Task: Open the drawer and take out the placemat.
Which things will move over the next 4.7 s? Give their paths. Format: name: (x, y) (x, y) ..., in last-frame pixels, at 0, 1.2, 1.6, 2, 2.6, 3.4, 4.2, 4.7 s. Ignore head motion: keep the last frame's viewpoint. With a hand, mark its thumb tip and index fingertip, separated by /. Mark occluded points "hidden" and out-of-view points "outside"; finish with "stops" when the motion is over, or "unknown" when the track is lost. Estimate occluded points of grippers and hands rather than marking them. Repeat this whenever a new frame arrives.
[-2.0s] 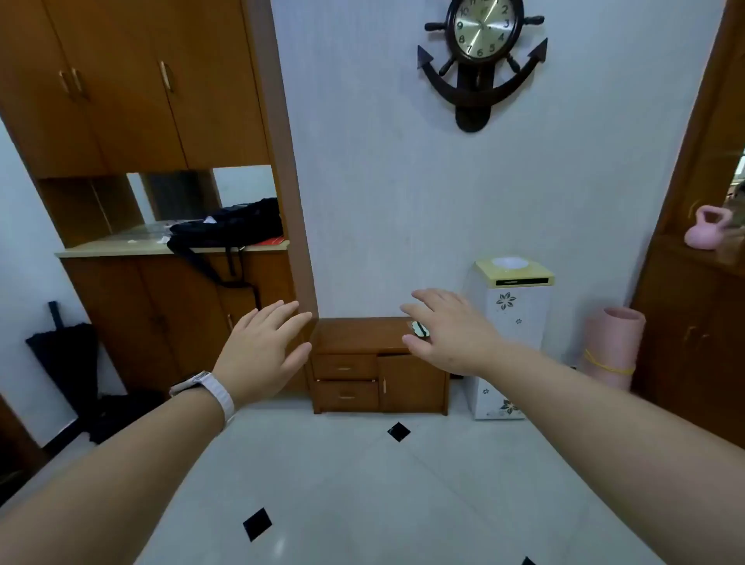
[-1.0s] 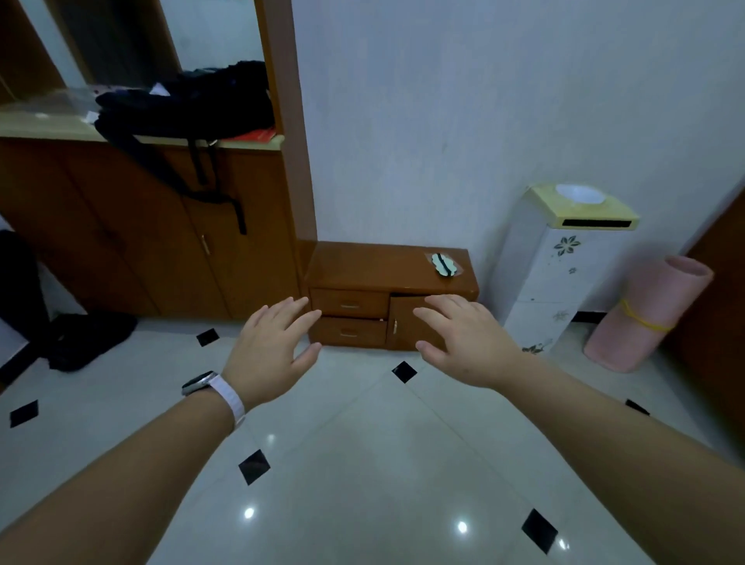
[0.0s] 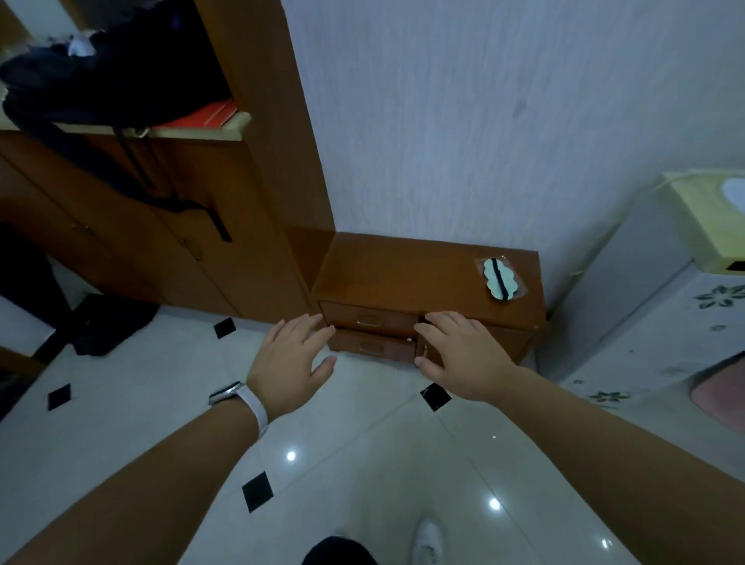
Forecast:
wooden drawer with brass handle: (369, 319) (369, 319) (369, 319) (368, 315) (364, 328) (355, 349) stops
left hand: (330, 359)/(327, 338) (358, 314)/(355, 304) (366, 328)/(365, 319) (364, 333)/(366, 321) (358, 357)/(360, 344) (347, 367)/(350, 355) (357, 341)/(359, 321) (358, 347)/(363, 327)
right hand: (419, 358)/(418, 325) (382, 313)/(386, 302) (377, 331)/(379, 320) (369, 337)/(369, 321) (366, 360)/(364, 343) (353, 370)/(352, 360) (370, 350)/(366, 329) (371, 342)/(365, 322)

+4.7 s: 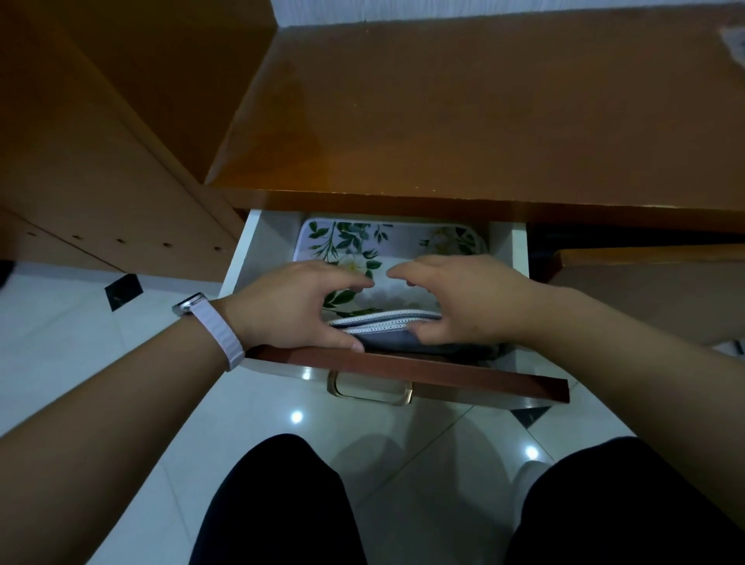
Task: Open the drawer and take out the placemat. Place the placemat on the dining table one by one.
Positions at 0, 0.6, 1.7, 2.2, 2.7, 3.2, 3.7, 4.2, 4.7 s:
white floral placemat printed 'Beautiful': (384, 274) (387, 264) (387, 270) (383, 260) (372, 224) hidden hidden hidden hidden
stack of colorful floral placemats with gray backs: (387, 332) (380, 319) (378, 325) (373, 310) (368, 245) hidden hidden hidden hidden
left hand: (363, 346)/(374, 278) (354, 325)/(355, 290) (354, 323)/(354, 310) (317, 322)/(319, 303) (278, 246)/(284, 235) unknown
right hand: (404, 323)/(381, 262) (401, 346)/(388, 283) (398, 331)/(383, 286) (421, 316)/(427, 287) (454, 253)/(452, 232) unknown

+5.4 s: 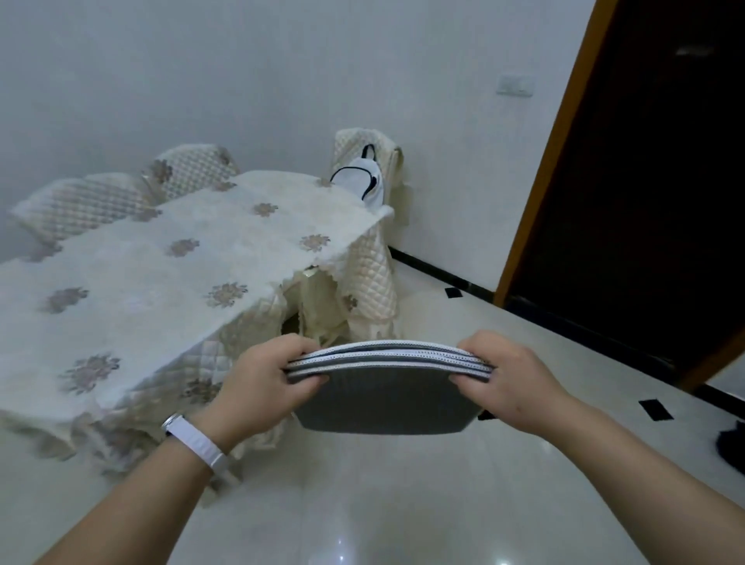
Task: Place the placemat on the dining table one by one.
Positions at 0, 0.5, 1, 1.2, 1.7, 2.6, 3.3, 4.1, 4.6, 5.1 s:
white floral placemat printed 'Beautiful': (389, 344) (266, 251) (219, 172) (185, 159) (116, 173) (144, 230) (159, 250) (162, 253) (171, 254) (177, 245)
stack of colorful floral placemats with gray backs: (389, 389) (287, 309) (242, 258) (218, 252) (147, 230) (172, 269) (154, 254) stops
left hand: (323, 377)/(322, 365) (222, 282)/(218, 271) (189, 197)/(181, 193) (156, 188)/(148, 178) (86, 199)/(83, 195) (131, 256)/(133, 253) (147, 271)/(141, 277) (132, 268)/(117, 273) (142, 270)/(142, 271) (149, 269)/(148, 267)
right hand: (453, 376)/(453, 369) (321, 267)/(318, 260) (267, 181)/(263, 175) (234, 168)/(230, 162) (160, 175)/(159, 170) (196, 231)/(193, 229) (194, 247)/(197, 243) (193, 238)/(198, 230) (204, 243)/(204, 239) (210, 228)/(209, 224)

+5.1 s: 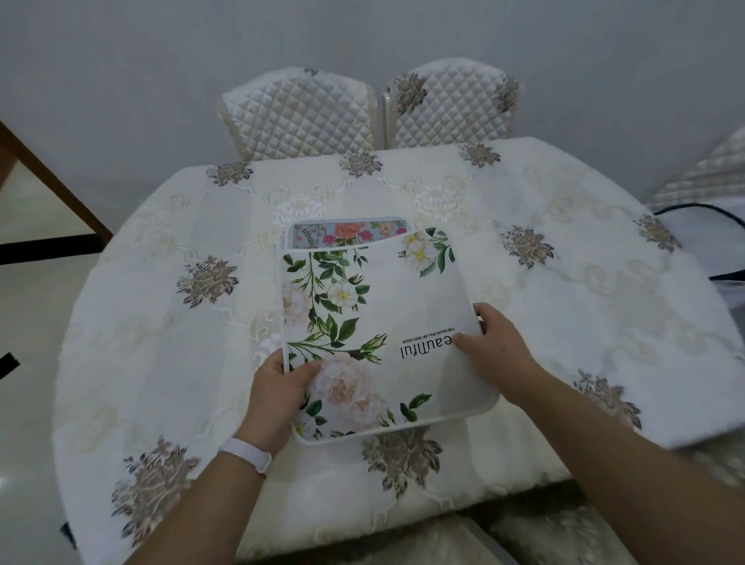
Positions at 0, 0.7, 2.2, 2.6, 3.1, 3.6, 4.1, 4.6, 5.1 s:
white floral placemat printed 'Beautiful': (382, 334) (674, 440) outside outside outside outside (710, 200) (660, 211) (652, 203)
left hand: (318, 364)/(319, 353) (549, 443)/(547, 427) outside outside outside outside (686, 228)/(672, 228) (653, 246)/(640, 246) (657, 252)/(650, 249)
right hand: (456, 333)/(456, 316) outside outside outside outside outside outside/(741, 179) (695, 189)/(689, 183) (689, 203)/(677, 195)

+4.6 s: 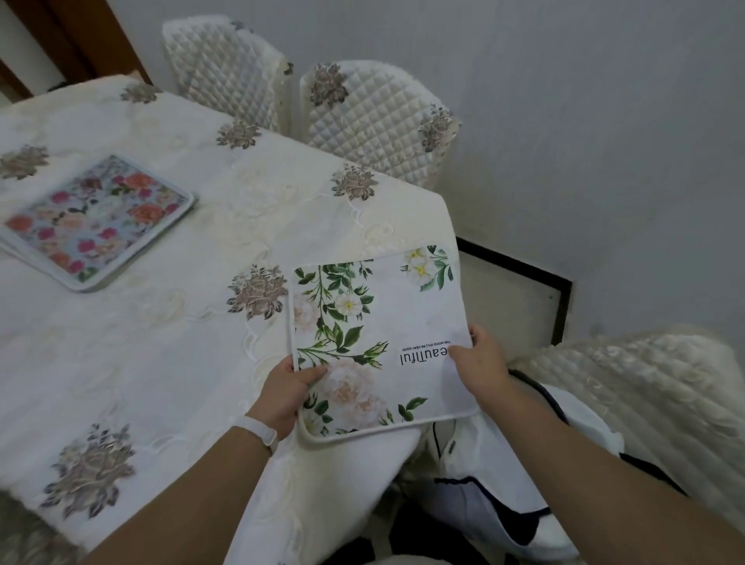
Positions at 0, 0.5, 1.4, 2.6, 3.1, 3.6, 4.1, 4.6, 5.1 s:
white floral placemat printed 'Beautiful': (380, 343) (402, 333) (386, 337) (363, 364) stops
left hand: (327, 371)/(324, 363) (342, 384)/(342, 376) (332, 372)/(337, 347) (289, 361)/(286, 334) (350, 386)/(343, 348) (383, 328)/(382, 294) (365, 301)/(347, 269) (345, 375)/(330, 333) (336, 405)/(334, 363)
right hand: (453, 347)/(450, 336) (463, 364)/(461, 347) (468, 371)/(462, 354) (416, 443)/(420, 440) (414, 401)/(433, 365) (370, 342)/(383, 304) (407, 319)/(426, 291) (379, 401)/(408, 365) (341, 433)/(360, 389)

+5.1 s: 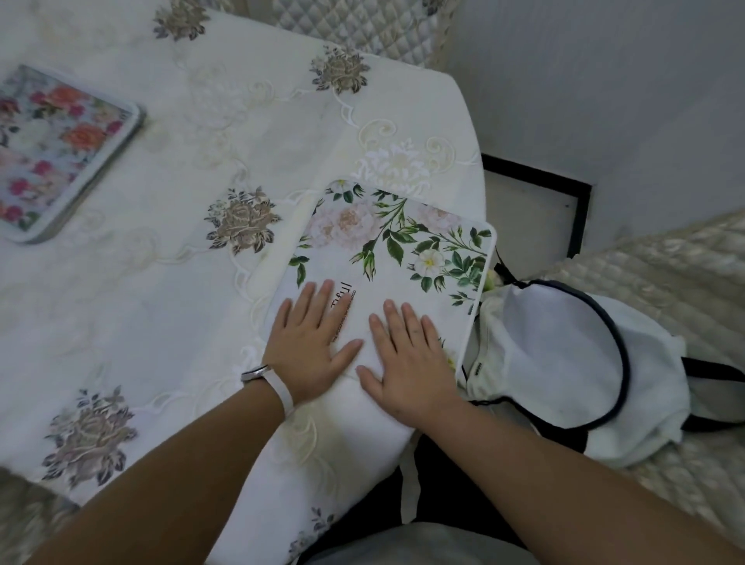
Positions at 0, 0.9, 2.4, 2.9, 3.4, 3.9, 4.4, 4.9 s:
left hand: (354, 337)/(345, 291) (298, 352)/(287, 315) outside unknown
right hand: (363, 367)/(378, 317) (434, 346)/(435, 324) outside outside outside outside outside outside

